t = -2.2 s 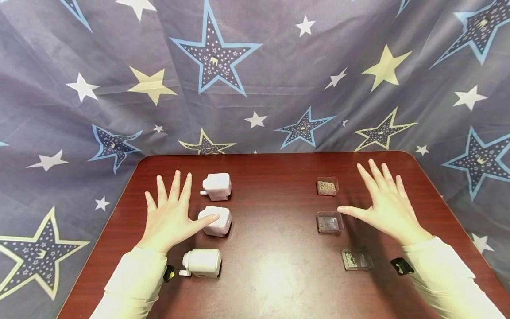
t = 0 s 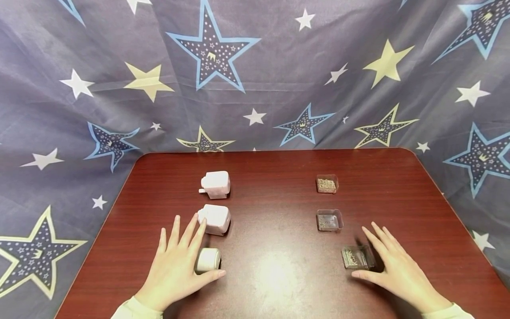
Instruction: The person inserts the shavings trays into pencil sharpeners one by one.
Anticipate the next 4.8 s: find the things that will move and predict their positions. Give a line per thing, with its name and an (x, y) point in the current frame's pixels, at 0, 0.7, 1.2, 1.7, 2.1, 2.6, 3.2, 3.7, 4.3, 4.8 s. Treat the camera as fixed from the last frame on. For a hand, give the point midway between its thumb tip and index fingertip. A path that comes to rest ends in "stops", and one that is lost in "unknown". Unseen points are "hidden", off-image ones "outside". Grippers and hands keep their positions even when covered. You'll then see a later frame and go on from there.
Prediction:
clear grey-green shavings tray: (358, 257) (358, 257) (358, 257) (357, 258) (354, 259) (347, 258) (340, 257) (335, 256) (332, 254) (329, 253)
left hand: (209, 244) (213, 251) (215, 256) (214, 259) (212, 263) (210, 264) stops
right hand: (350, 248) (349, 254) (352, 254) (353, 255) (350, 255) (343, 255) (337, 255) (332, 254) (329, 254) (328, 253)

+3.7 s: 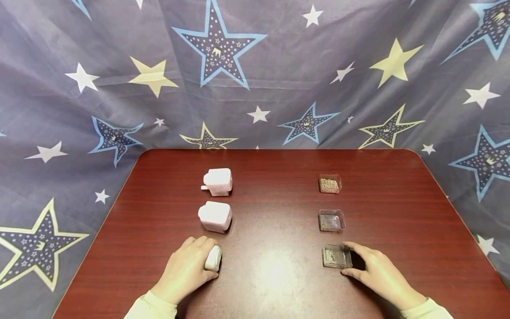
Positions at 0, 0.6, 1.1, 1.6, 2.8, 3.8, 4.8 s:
clear grey-green shavings tray: (337, 256) (334, 255) (332, 254) (330, 254) (316, 253) (305, 249) (292, 246)
right hand: (334, 255) (331, 254) (329, 254) (328, 253) (313, 251) (303, 247) (291, 243)

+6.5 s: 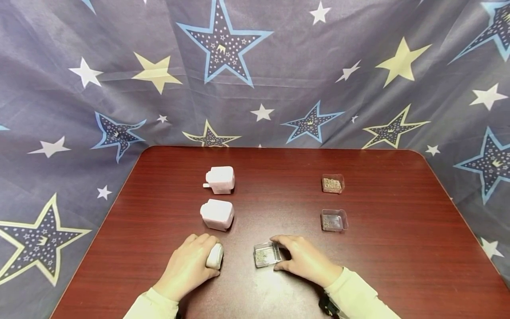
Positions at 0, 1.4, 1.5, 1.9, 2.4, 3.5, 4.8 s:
clear grey-green shavings tray: (268, 254) (244, 261) (242, 262) (236, 262) (236, 263) (231, 258) (230, 257)
right hand: (266, 251) (243, 259) (242, 259) (237, 260) (236, 260) (230, 256) (230, 257)

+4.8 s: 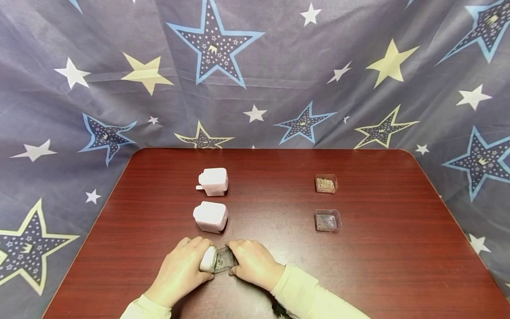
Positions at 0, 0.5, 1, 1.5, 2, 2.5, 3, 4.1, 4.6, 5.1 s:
right hand: (224, 259) (224, 260) (224, 265) (223, 267) (221, 268) (220, 268) (221, 264) (213, 264) (211, 264) (208, 259)

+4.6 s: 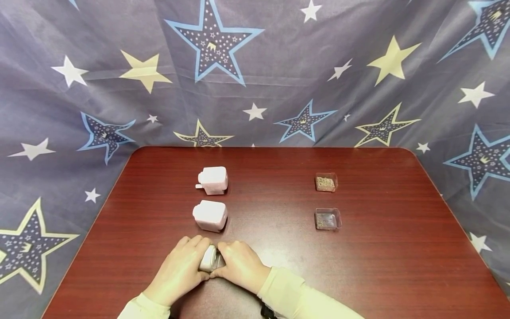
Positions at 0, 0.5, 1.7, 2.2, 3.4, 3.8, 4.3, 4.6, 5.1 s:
left hand: (206, 262) (207, 258) (218, 242) (218, 223) (221, 207) (222, 209) (220, 213) (219, 213) (217, 219)
right hand: (210, 263) (207, 259) (248, 223) (276, 215) (327, 210) (324, 215) stops

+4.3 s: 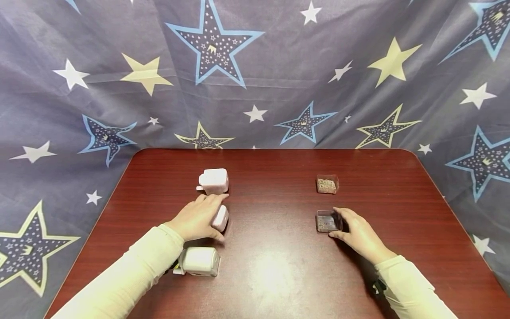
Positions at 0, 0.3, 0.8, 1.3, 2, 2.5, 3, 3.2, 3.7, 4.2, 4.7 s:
clear pinkish shavings tray: (328, 222) (328, 222) (329, 221) (329, 221) (321, 220) (315, 219) (306, 220) (304, 221) (297, 223) (292, 223) (287, 224)
right hand: (324, 219) (325, 220) (324, 220) (325, 220) (318, 218) (311, 217) (303, 219) (301, 220) (294, 223) (289, 223) (284, 223)

